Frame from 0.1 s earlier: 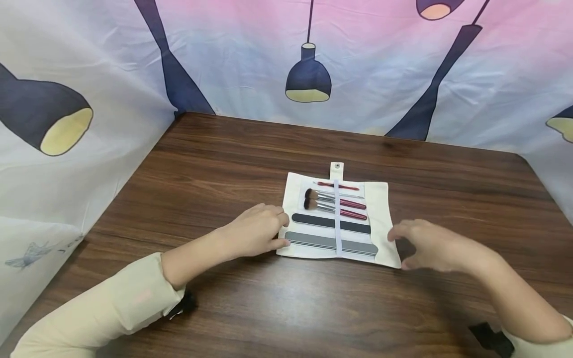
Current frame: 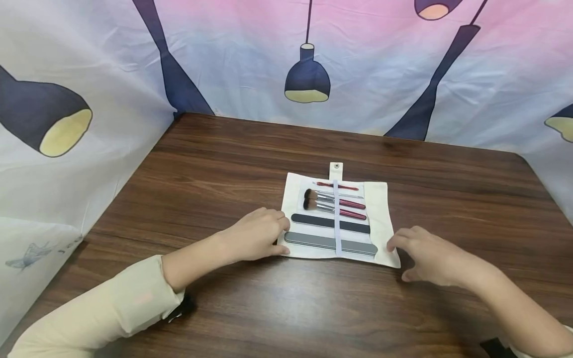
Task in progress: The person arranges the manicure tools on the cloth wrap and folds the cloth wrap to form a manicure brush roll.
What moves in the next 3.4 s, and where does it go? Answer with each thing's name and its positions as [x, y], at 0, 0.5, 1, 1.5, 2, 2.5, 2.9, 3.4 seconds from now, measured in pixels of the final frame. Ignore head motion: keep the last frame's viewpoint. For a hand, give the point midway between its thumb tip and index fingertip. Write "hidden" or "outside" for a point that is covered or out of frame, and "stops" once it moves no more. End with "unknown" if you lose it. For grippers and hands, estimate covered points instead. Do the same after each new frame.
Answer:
white cloth manicure tool wrap: [338, 219] [337, 218] [337, 210] [338, 207] [338, 207] [336, 205] [336, 207] hidden
left hand: [279, 244] [277, 248] [281, 214] [283, 197] [281, 202] [280, 203] [293, 199] unknown
right hand: [388, 265] [390, 262] [391, 230] [383, 213] [381, 214] [365, 215] [367, 227] unknown

